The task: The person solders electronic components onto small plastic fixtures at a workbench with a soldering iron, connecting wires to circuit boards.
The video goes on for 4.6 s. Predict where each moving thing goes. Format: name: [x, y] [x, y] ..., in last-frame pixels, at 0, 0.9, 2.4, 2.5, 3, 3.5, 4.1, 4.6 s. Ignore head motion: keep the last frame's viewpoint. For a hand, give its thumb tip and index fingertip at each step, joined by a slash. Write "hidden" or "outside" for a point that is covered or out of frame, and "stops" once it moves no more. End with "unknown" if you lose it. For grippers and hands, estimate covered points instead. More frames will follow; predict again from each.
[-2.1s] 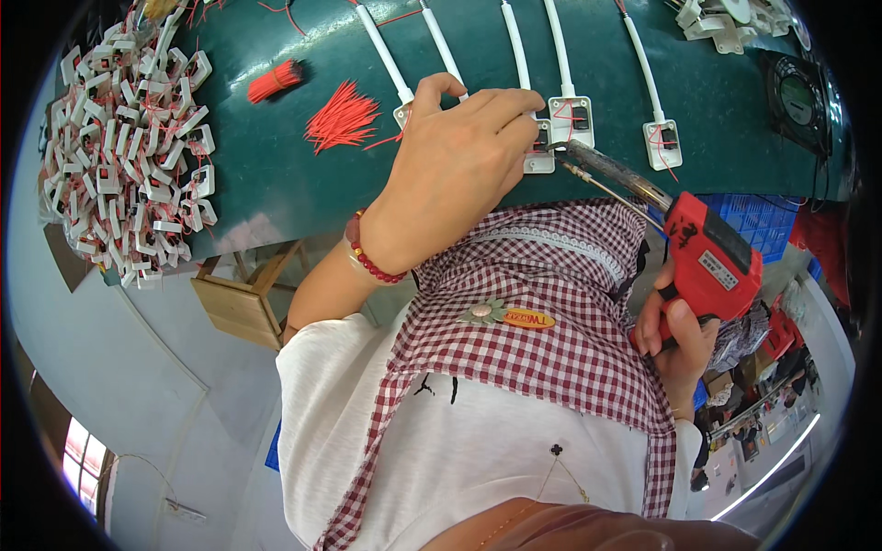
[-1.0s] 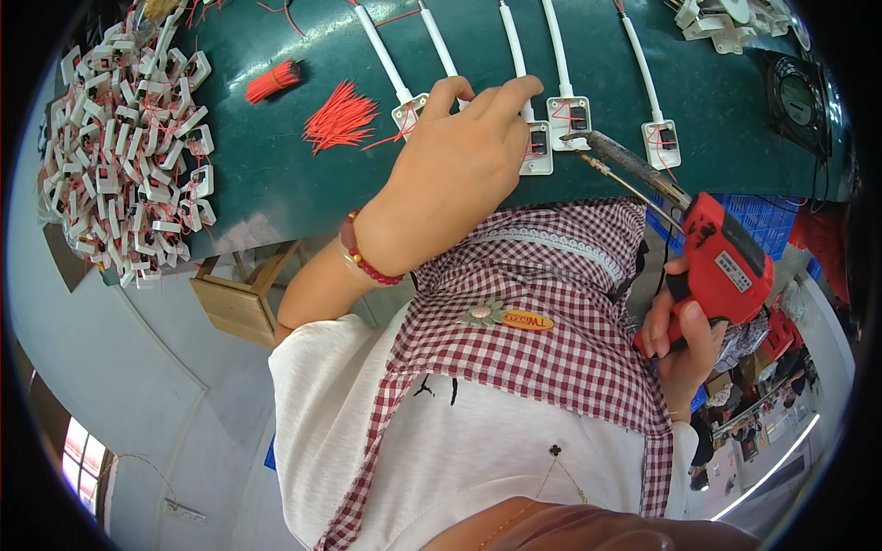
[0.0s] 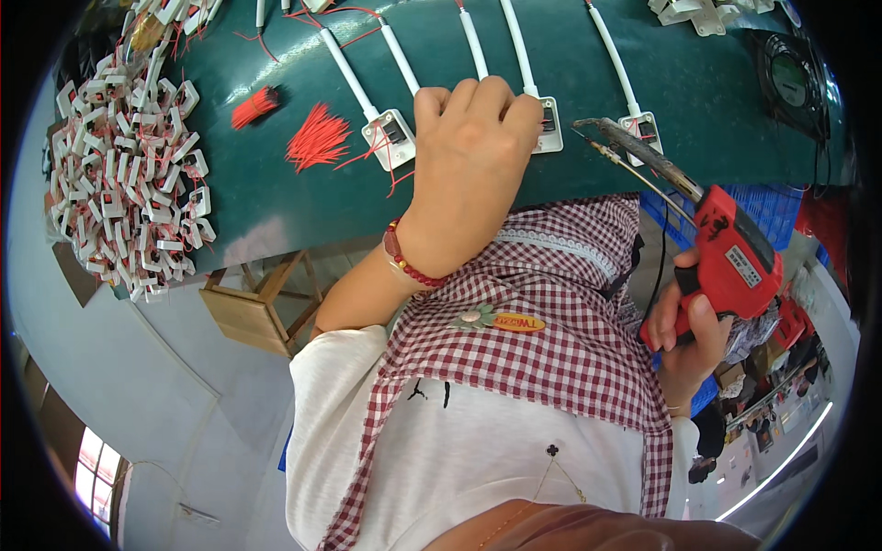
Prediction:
red soldering gun: [729, 251] [726, 249] [714, 253] [715, 254] [719, 255] [729, 250] [757, 259] [764, 259]
left hand: [529, 125]/[526, 118] [527, 139]/[530, 126] [534, 136]/[534, 132] [533, 136]/[535, 131] [535, 137]/[534, 132] [526, 136]/[527, 125] [294, 117]/[286, 116] [275, 112]/[269, 105]
right hand: [707, 293]/[684, 252] [703, 288]/[680, 249] [689, 295]/[669, 267] [688, 294]/[669, 270] [694, 298]/[674, 262] [703, 296]/[682, 256] [735, 295]/[710, 252] [742, 290]/[720, 251]

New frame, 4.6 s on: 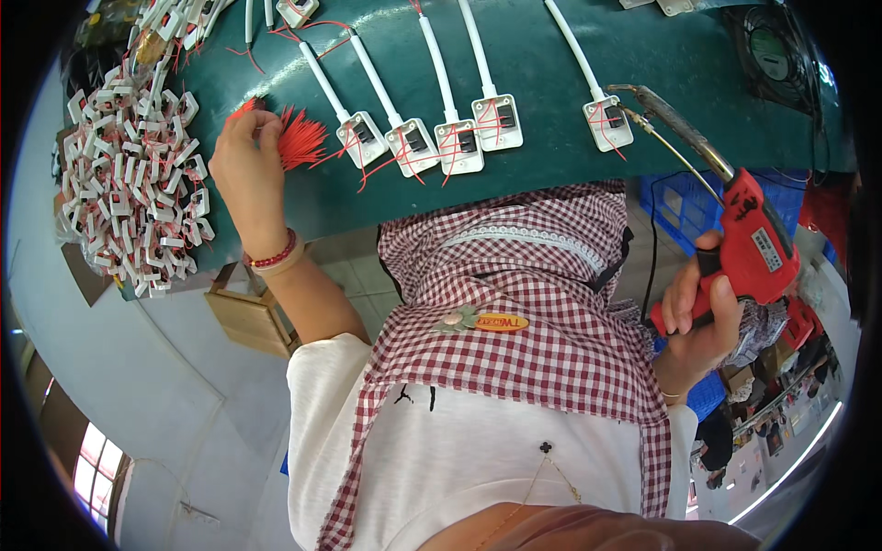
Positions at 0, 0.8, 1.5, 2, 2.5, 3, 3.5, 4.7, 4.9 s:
red soldering gun: [752, 237] [739, 258] [731, 253] [734, 258] [728, 256] [746, 261] [744, 259] [747, 254] [747, 244]
white plastic fixture with stem: [361, 138] [361, 138] [361, 138] [361, 138] [361, 138] [361, 138] [361, 138] [382, 146] [384, 131]
white plastic fixture with stem: [498, 123] [498, 123] [498, 123] [498, 123] [498, 123] [498, 123] [498, 123] [498, 123] [475, 144]
white plastic fixture with stem: [608, 123] [583, 128] [584, 129] [585, 130] [585, 131] [585, 132] [564, 129] [522, 126] [524, 121]
left hand: [267, 120]/[262, 113] [560, 131]/[560, 125] [562, 133]/[566, 129] unknown
right hand: [730, 271]/[705, 232] [714, 293]/[699, 254] [701, 289]/[690, 266] [700, 294]/[693, 257] [695, 293]/[690, 251] [713, 297]/[704, 256] [715, 293]/[704, 250] [716, 278]/[714, 239] [717, 270]/[714, 232]

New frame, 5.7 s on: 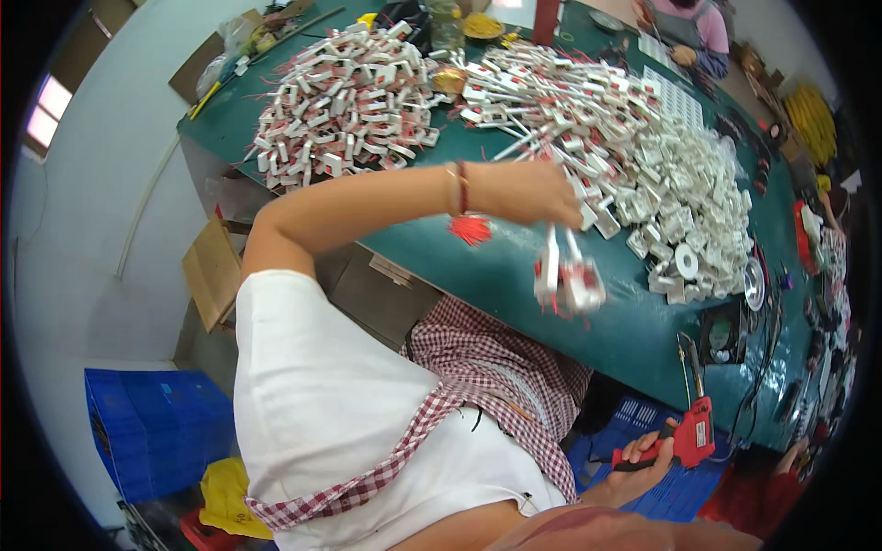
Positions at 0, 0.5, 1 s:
red soldering gun: [695, 431] [698, 395] [707, 395]
left hand: [543, 211]/[558, 216] [319, 28]/[331, 22] [452, 7]/outside
right hand: [673, 438]/[675, 419] [681, 402]/[680, 383] [689, 404]/[686, 383]

